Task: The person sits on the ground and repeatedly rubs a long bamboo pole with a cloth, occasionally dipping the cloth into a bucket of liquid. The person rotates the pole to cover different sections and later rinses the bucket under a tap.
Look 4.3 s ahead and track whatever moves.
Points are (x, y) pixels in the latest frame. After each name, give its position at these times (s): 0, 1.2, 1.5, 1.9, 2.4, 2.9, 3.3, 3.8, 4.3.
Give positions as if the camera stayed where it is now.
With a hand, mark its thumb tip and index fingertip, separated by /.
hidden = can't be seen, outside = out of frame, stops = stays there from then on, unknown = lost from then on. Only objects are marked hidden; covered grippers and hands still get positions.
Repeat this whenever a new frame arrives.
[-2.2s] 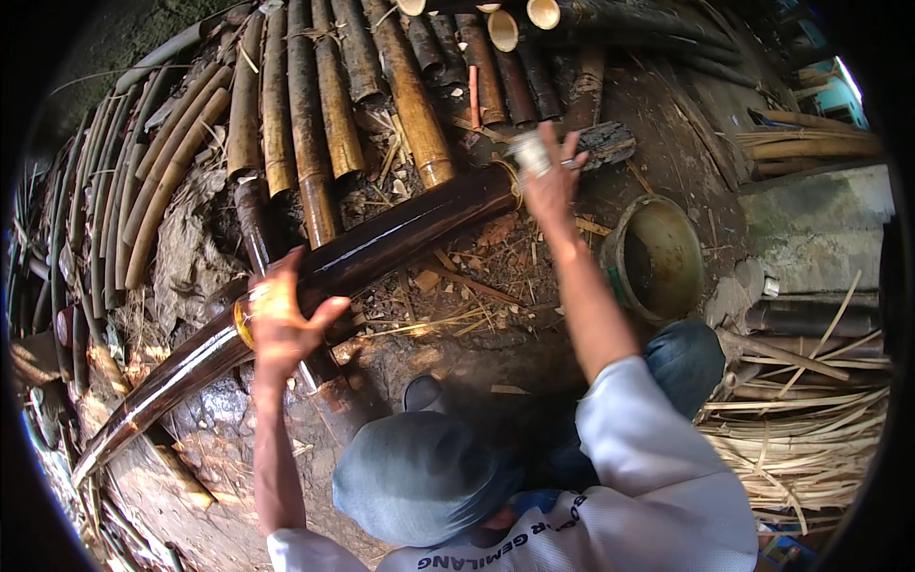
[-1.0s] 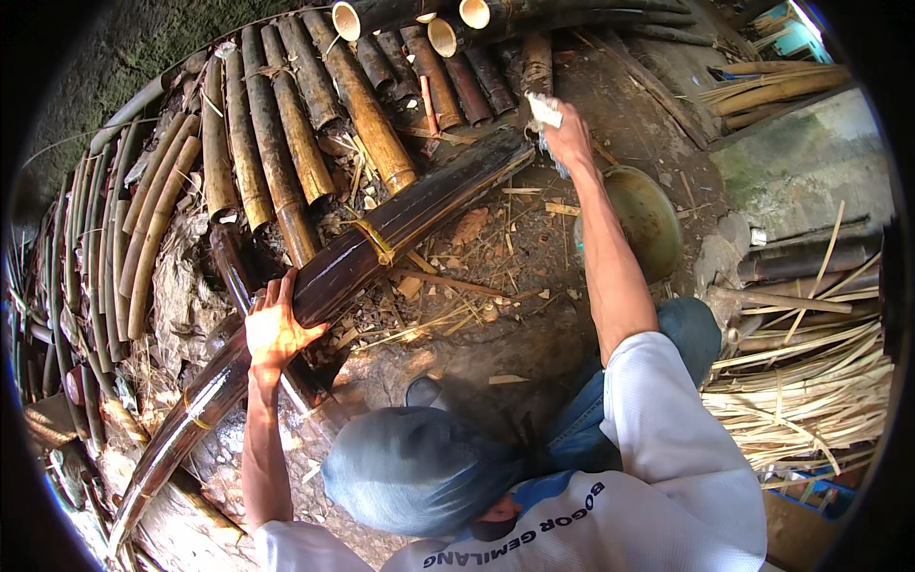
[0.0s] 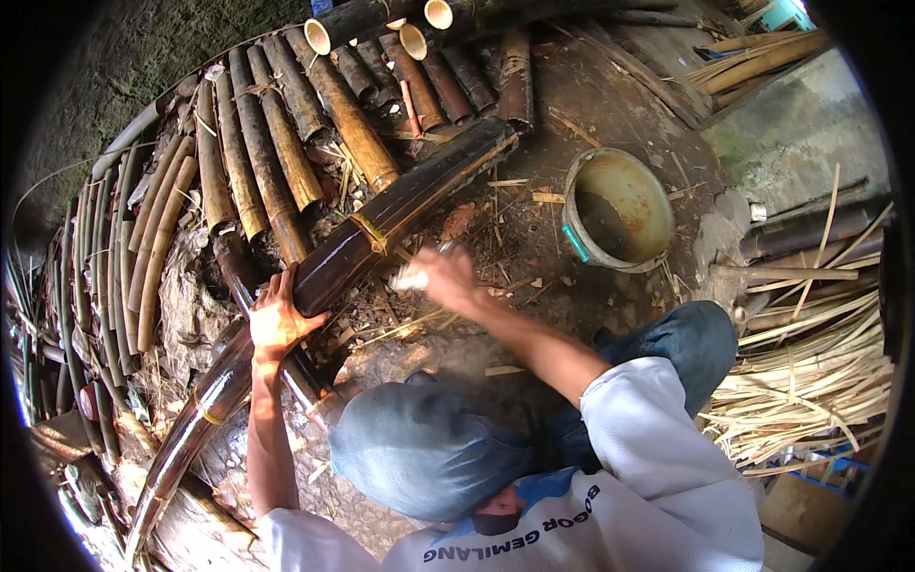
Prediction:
long dark bamboo pole: (317, 282) (314, 294) (318, 291) (314, 296) (312, 311) (321, 309) (324, 309) (328, 321) (327, 320)
whitish cloth rag: (415, 273) (592, 148) (417, 158) (466, 133) (481, 133) (493, 129) (491, 143) (429, 187) (470, 167)
left hand: (323, 316)/(291, 266) (321, 329)/(292, 270) (332, 321)/(303, 263) (322, 335)/(285, 284) (317, 353)/(278, 302) (322, 351)/(289, 297) (325, 354)/(288, 302) (325, 352)/(300, 316) (320, 355)/(309, 319)
right hand: (429, 283)/(419, 270) (598, 145)/(591, 140) (413, 179)/(420, 165) (471, 142)/(472, 130) (462, 147)/(468, 139) (476, 137)/(484, 126) (492, 138)/(499, 120) (429, 196)/(449, 189) (466, 177)/(478, 167)

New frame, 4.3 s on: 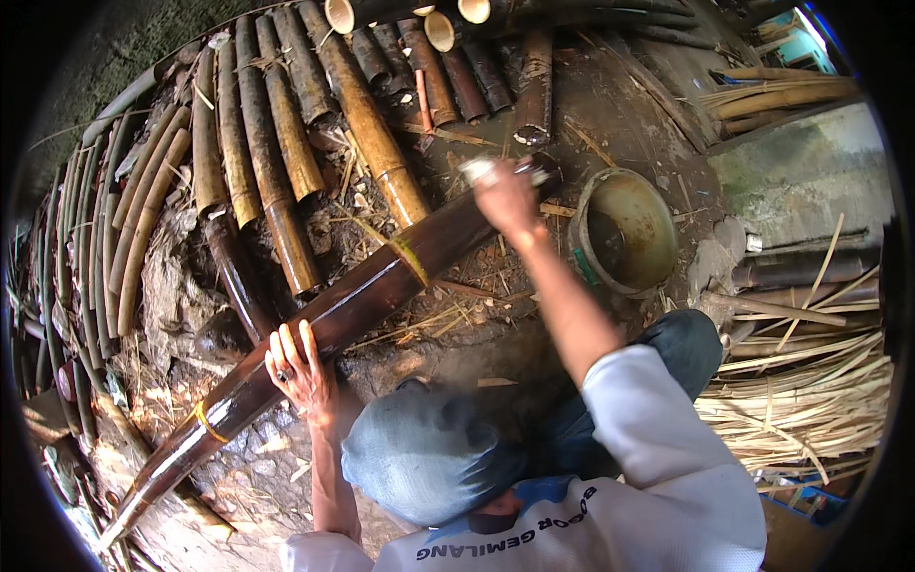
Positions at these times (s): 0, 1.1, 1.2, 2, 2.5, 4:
long dark bamboo pole: (322, 323) (296, 312) (296, 314) (300, 330) (305, 334) (310, 343)
whitish cloth rag: (483, 172) (349, 223) (346, 225) (482, 158) (493, 161) (526, 159)
left hand: (312, 358)/(303, 322) (288, 360)/(253, 308) (288, 360)/(254, 309) (293, 375)/(256, 326) (301, 379)/(265, 331) (298, 383)/(264, 343)
right hand: (479, 183)/(491, 172) (370, 218)/(382, 195) (359, 230)/(370, 205) (453, 178)/(477, 157) (460, 181)/(478, 167) (523, 159)/(541, 141)

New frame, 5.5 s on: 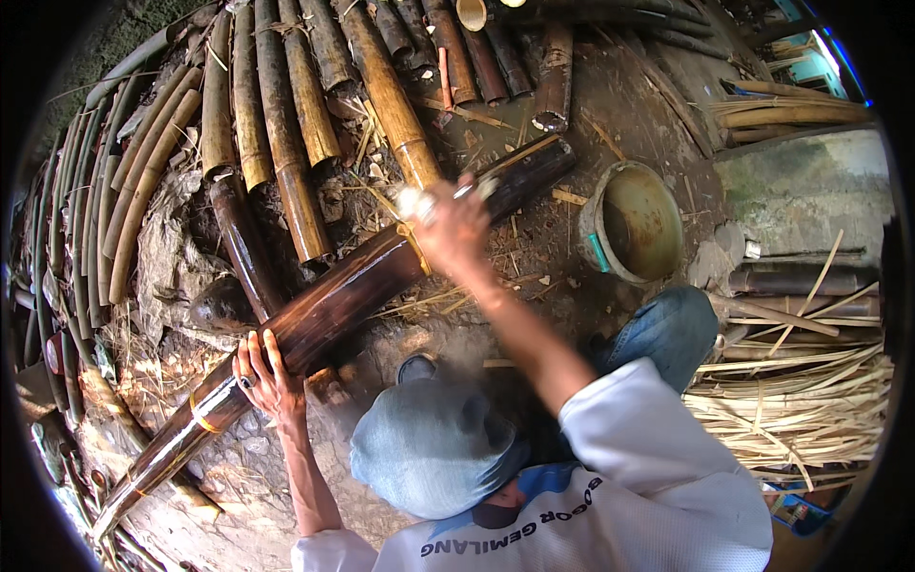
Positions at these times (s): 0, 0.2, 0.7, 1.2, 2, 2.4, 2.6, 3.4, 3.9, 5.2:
long dark bamboo pole: (317, 320) (316, 315) (320, 311) (323, 313) (321, 311) (319, 311) (316, 314) (317, 303) (297, 275) (278, 240)
whitish cloth rag: (419, 203) (468, 174) (527, 142) (538, 144) (576, 130) (521, 140) (390, 224) (529, 131) (471, 138) (494, 89)
left hand: (293, 355)/(265, 331) (297, 355)/(264, 329) (297, 359)/(268, 327) (300, 354)/(265, 329) (301, 353)/(269, 327) (301, 357)/(271, 325) (303, 364)/(271, 323) (302, 357)/(261, 307) (335, 318)/(291, 254) (314, 265)/(280, 200)
right hand: (431, 204)/(449, 187) (467, 179)/(475, 161) (508, 156)/(524, 130) (541, 140)/(561, 119) (573, 129)/(584, 134) (527, 141)/(533, 134) (388, 246)/(396, 214) (505, 141)/(530, 110) (462, 148)/(462, 129) (478, 101)/(487, 81)

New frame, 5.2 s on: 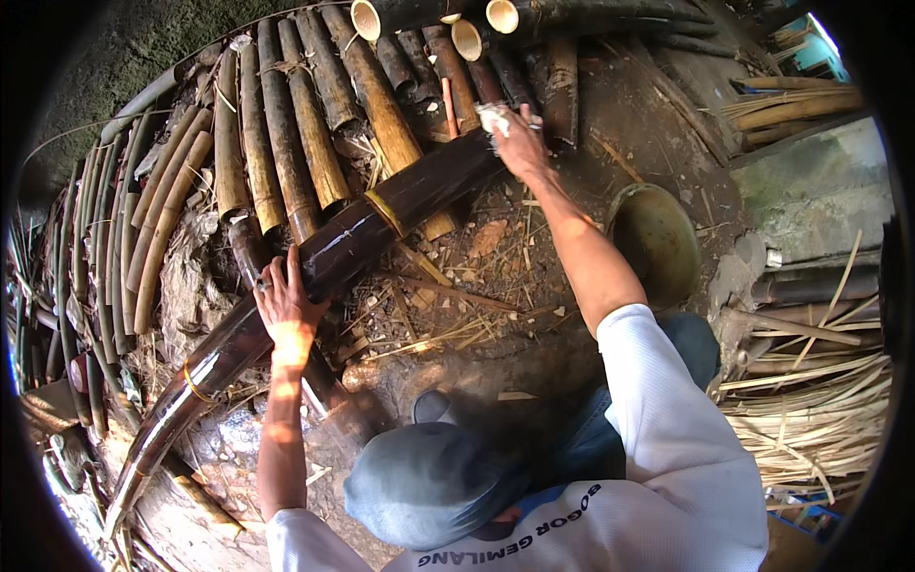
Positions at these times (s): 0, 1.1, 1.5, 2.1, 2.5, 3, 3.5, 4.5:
long dark bamboo pole: (293, 282) (307, 292) (287, 296) (272, 284) (283, 290) (285, 286) (295, 270) (268, 294)
whitish cloth rag: (496, 120) (498, 129) (363, 200) (326, 197) (457, 138) (394, 185) (646, 208) (587, 167)
left hand: (329, 304)/(292, 245) (329, 314)/(297, 258) (325, 308)/(303, 256) (300, 300)/(265, 250) (302, 309)/(285, 263) (254, 245)/(259, 255) (249, 243)/(248, 257) (226, 238)/(248, 251)
right hand: (480, 134)/(489, 112) (498, 134)/(505, 111) (368, 206)/(378, 184) (338, 217)/(348, 192) (440, 158)/(446, 135) (392, 193)/(388, 163) (638, 191)/(639, 192) (611, 166)/(594, 140)

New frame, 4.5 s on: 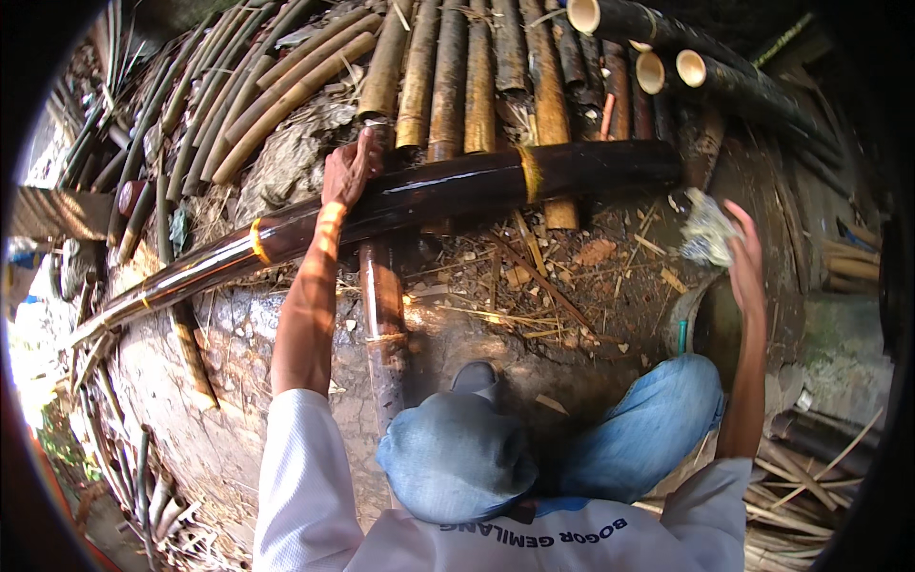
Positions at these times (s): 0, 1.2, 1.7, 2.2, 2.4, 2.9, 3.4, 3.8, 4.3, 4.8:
long dark bamboo pole: (379, 202) (319, 221) (361, 214) (341, 229) (291, 260) (292, 288) (233, 287) (243, 286) (174, 279) (96, 320)
whitish cloth rag: (708, 232) (348, 200) (652, 158) hidden hidden hidden hidden hidden hidden hidden
left hand: (366, 131)/(377, 155) (239, 202)/(254, 189) (272, 222)/(264, 209) (298, 253)/(278, 228) (321, 281)/(282, 250) (275, 310)/(258, 321) (205, 283)/(222, 295) (256, 320)/(255, 325) (418, 352)/(363, 328) (422, 354)/(370, 328)
right hand: (727, 240)/(722, 211) (362, 215)/(358, 187) (650, 160)/(657, 147) (744, 275)/(755, 274) (728, 193)/(729, 192) (693, 199)/(711, 207) (644, 190)/(665, 191) (571, 209)/(594, 194) (398, 173)/(431, 147) (138, 262)/(137, 232)

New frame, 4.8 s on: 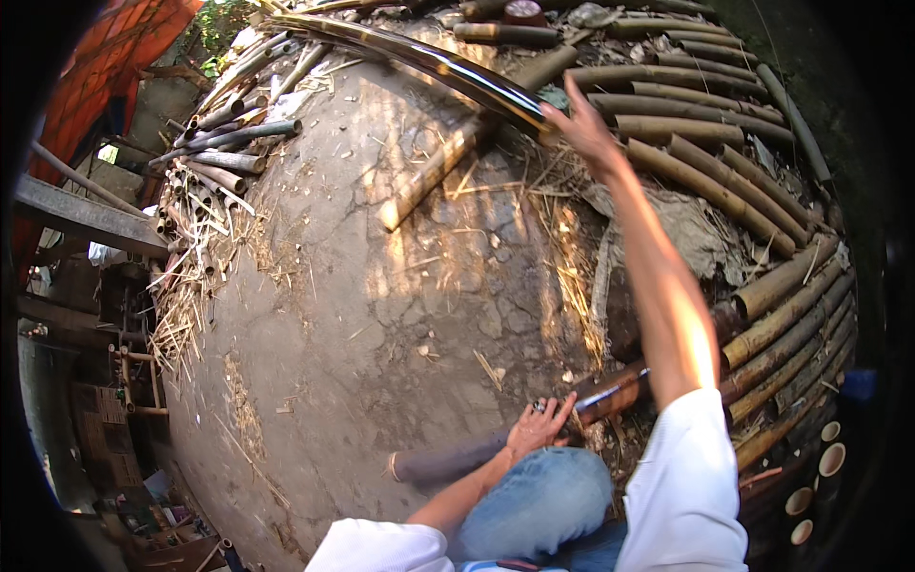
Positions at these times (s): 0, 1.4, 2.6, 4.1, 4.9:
whitish cloth rag: hidden outside outside (767, 510) (785, 537)
left hand: (563, 442)/(572, 395) (666, 344)/(667, 330) outside unknown
right hand: (544, 111)/(566, 87) outside unknown

